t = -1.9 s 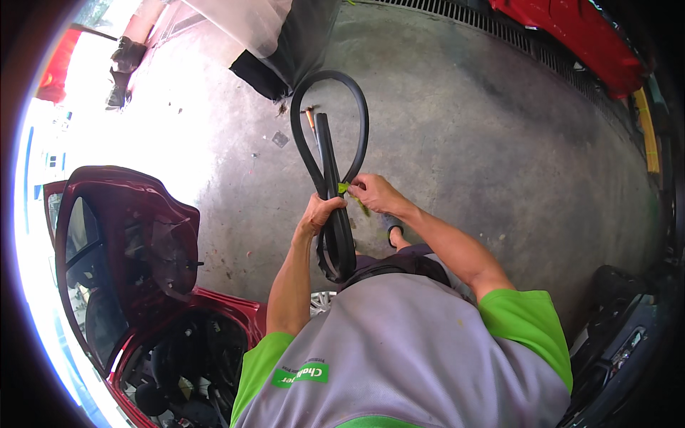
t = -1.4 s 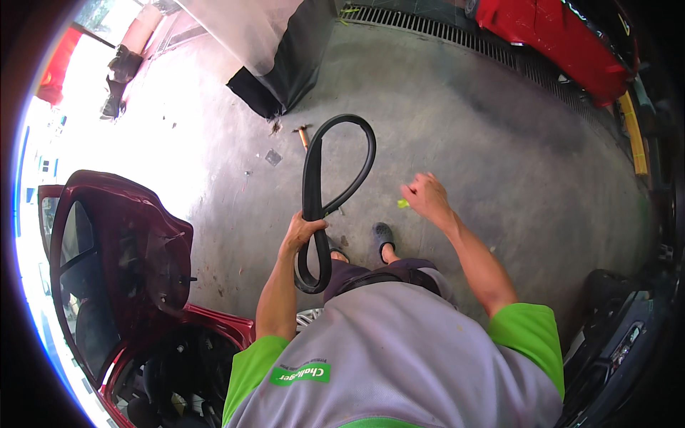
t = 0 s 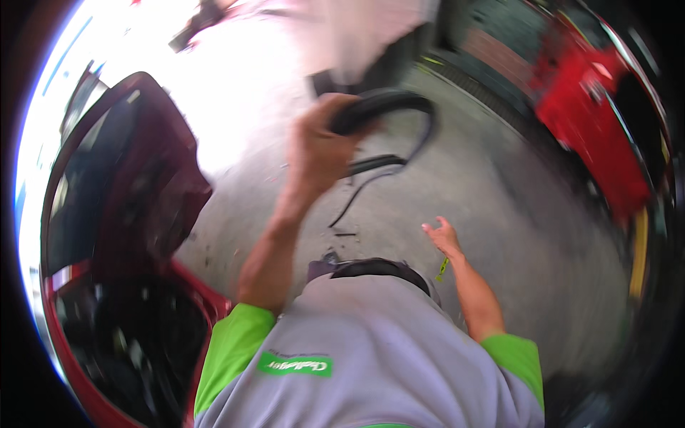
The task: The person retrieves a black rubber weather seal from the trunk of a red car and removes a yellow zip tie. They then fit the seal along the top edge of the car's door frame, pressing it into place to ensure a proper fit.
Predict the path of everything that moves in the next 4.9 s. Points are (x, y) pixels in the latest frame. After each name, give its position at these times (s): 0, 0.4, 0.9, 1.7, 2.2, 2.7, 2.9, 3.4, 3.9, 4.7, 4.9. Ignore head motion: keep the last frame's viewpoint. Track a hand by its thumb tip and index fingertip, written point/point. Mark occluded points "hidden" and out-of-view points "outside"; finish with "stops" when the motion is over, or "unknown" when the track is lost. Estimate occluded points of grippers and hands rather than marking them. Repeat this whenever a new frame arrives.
black rubber weather seal: (396, 101) (301, 96) (296, 101) (355, 181) (363, 190) (344, 201) (344, 200) (345, 196) (354, 187) (357, 194) (353, 197)
yellow tape strip with writing: (442, 269) (420, 208) (397, 203) (326, 239) (331, 248) (315, 229) (316, 232) (318, 234) (316, 226) (307, 226) (307, 226)
left hand: (380, 125)/(369, 109) (223, 215)/(197, 207) (159, 233)/(156, 235) (324, 259)/(329, 254) (327, 272)/(328, 254) (322, 253)/(315, 231) (325, 253)/(317, 230) (313, 244)/(315, 232) (305, 229)/(309, 224) (287, 232)/(292, 230) (287, 233)/(293, 230)
right hand: (424, 228)/(439, 218) (398, 166)/(400, 164) (356, 151)/(367, 172) (330, 187)/(332, 197) (350, 193)/(354, 207) (327, 231)/(321, 230) (325, 232)/(323, 232) (328, 233)/(326, 231) (338, 224)/(331, 219) (340, 225)/(332, 217) (336, 230)/(328, 221)

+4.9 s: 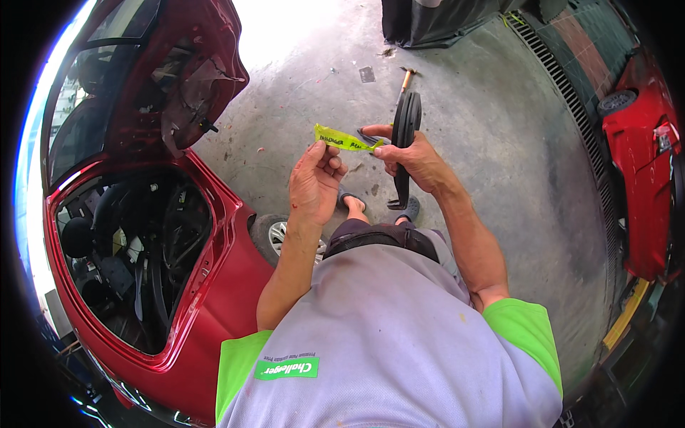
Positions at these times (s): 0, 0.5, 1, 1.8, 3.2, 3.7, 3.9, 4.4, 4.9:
black rubber weather seal: (407, 118) (411, 119) (416, 122) (463, 125) (239, 21) (113, 77) (41, 181) (40, 211) (80, 206)
yellow tape strip with writing: (342, 140) (340, 143) (335, 145) (280, 170) (221, 216) (210, 228) (209, 232) (187, 245) (201, 247)
left hand: (316, 145)/(324, 143) (317, 149)/(323, 148) (317, 155)/(321, 149) (264, 174)/(266, 170) (221, 217)/(219, 218) (210, 229)/(210, 231) (208, 234)/(209, 234) (190, 243)/(191, 243) (204, 245)/(205, 246)
right hand: (377, 153)/(369, 140) (378, 153)/(375, 147) (384, 157)/(379, 149) (442, 138)/(433, 127) (285, 46)/(277, 35) (158, 55)/(156, 45) (61, 118)/(69, 111) unknown

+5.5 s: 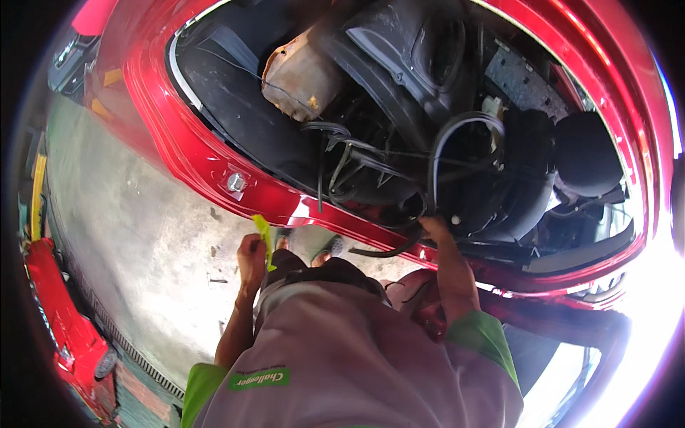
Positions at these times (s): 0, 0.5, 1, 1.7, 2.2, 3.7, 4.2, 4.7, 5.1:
black rubber weather seal: (439, 155) (514, 98) (456, 96) hidden hidden hidden hidden hidden hidden
yellow tape strip with writing: (264, 238) (254, 264) (257, 238) (384, 114) (407, 129) (259, 267) (236, 288) (264, 273) (247, 290)
thin black rubber seal strip: (348, 150) (348, 150) (348, 150) (414, 129) (395, 157) (321, 215) (400, 201) (373, 234) (256, 188)
left hand: (263, 242)/(262, 238) (254, 269)/(252, 267) (270, 243)/(262, 246) (394, 121)/(379, 125) (405, 143)/(401, 144) (253, 272)/(255, 262) (244, 285)/(240, 280) (277, 260)/(250, 218) (280, 283)/(266, 258)
right hand: (419, 214)/(420, 218) (489, 132)/(497, 134) (445, 161)/(451, 162) (408, 141)/(414, 128) (432, 197)/(426, 187) (358, 175)/(351, 173) (495, 89)/(508, 77) (316, 240)/(299, 239) (305, 259)/(306, 253)

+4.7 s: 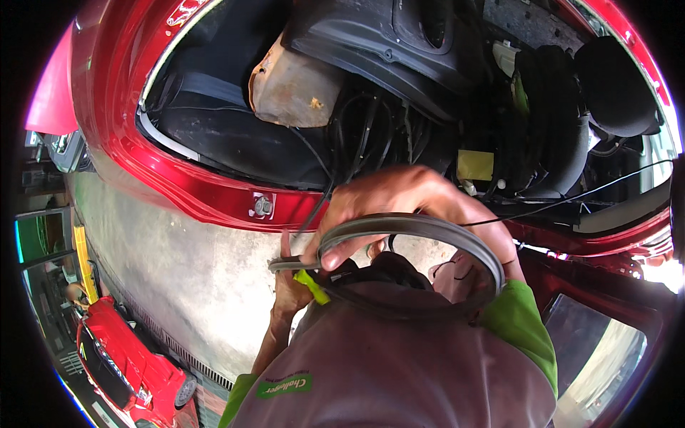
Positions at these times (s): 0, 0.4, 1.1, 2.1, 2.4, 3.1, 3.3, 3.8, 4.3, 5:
yellow tape strip with writing: (311, 286) (299, 304) (300, 308) (442, 178) (336, 257) (376, 231) (387, 166) (343, 218) (361, 211) (352, 173)
thin black rubber seal strip: (412, 225) (286, 205) (345, 213) (386, 168) (371, 184) (402, 202) (430, 169) (377, 207) (388, 210) (381, 184)
left hand: (321, 271)/(286, 237) (329, 291)/(312, 270) (316, 302)/(317, 292) (458, 188)/(457, 174) (350, 259)/(352, 263) (379, 205)/(396, 219) (410, 151)/(413, 159) (363, 206)/(354, 214) (377, 203)/(382, 207) (358, 148)/(360, 149)
right hand: (334, 267)/(323, 263) (342, 271)/(346, 261) (425, 191)/(419, 191) (414, 241)/(412, 246) (411, 225)/(415, 237) (464, 180)/(459, 181) (490, 164)/(481, 160) (426, 195)/(415, 187) (435, 205)/(416, 195) (423, 196)/(414, 186)

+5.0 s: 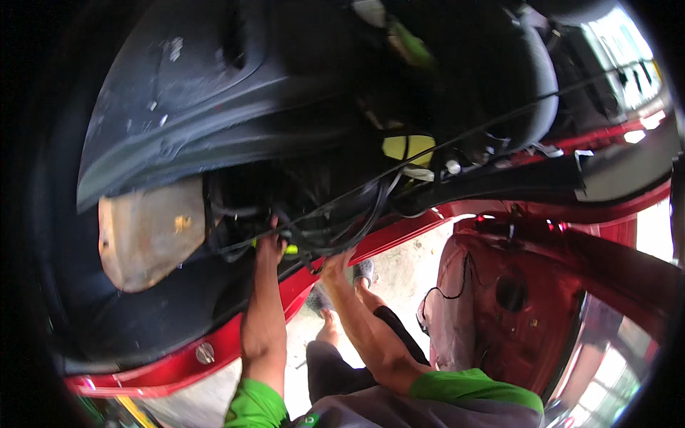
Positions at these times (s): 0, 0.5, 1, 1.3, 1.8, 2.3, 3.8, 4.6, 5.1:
yellow tape strip with writing: (280, 248) (246, 305) (269, 235) (277, 277) (361, 371) outside outside outside hidden
thin black rubber seal strip: (316, 241) (309, 212) (298, 221) (302, 214) (302, 214) hidden hidden hidden hidden
left hand: (269, 220)/(273, 217) (255, 281)/(253, 276) (284, 229)/(285, 227) (300, 277)/(301, 271) (354, 385)/(358, 372) (350, 427)/(346, 425) (371, 395)/(369, 385) (365, 396)/(361, 392) (378, 411)/(374, 409)
right hand: (361, 235)/(349, 224) (249, 213)/(258, 210) (297, 269)/(302, 264) (333, 312)/(339, 297) (370, 376)/(366, 370) outside outside outside (488, 421)/(487, 417)

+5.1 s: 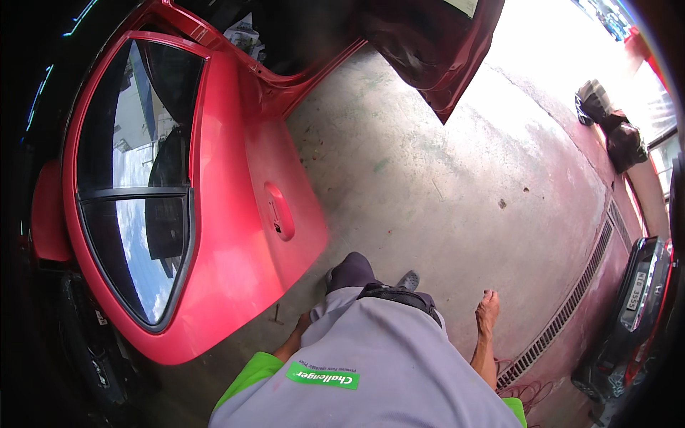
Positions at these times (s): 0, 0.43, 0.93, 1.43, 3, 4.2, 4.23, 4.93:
coiled black seal bundle with yellow tape: hidden hidden hidden hidden (327, 61) (318, 66) (316, 65) (296, 54)
left hand: (311, 310)/(310, 311) (329, 296)/(330, 299) (336, 244)/(338, 247) (347, 191)/(349, 194) (322, 75)/(329, 85) (330, 84)/(324, 90) (328, 84)/(322, 89) (308, 75)/(305, 79)
right hand: (490, 290)/(488, 288) (481, 240)/(476, 231) (480, 157)/(479, 172) (393, 89)/(394, 89) (334, 67)/(345, 64) (310, 61)/(316, 72) (310, 60)/(315, 71) (293, 47)/(300, 62)

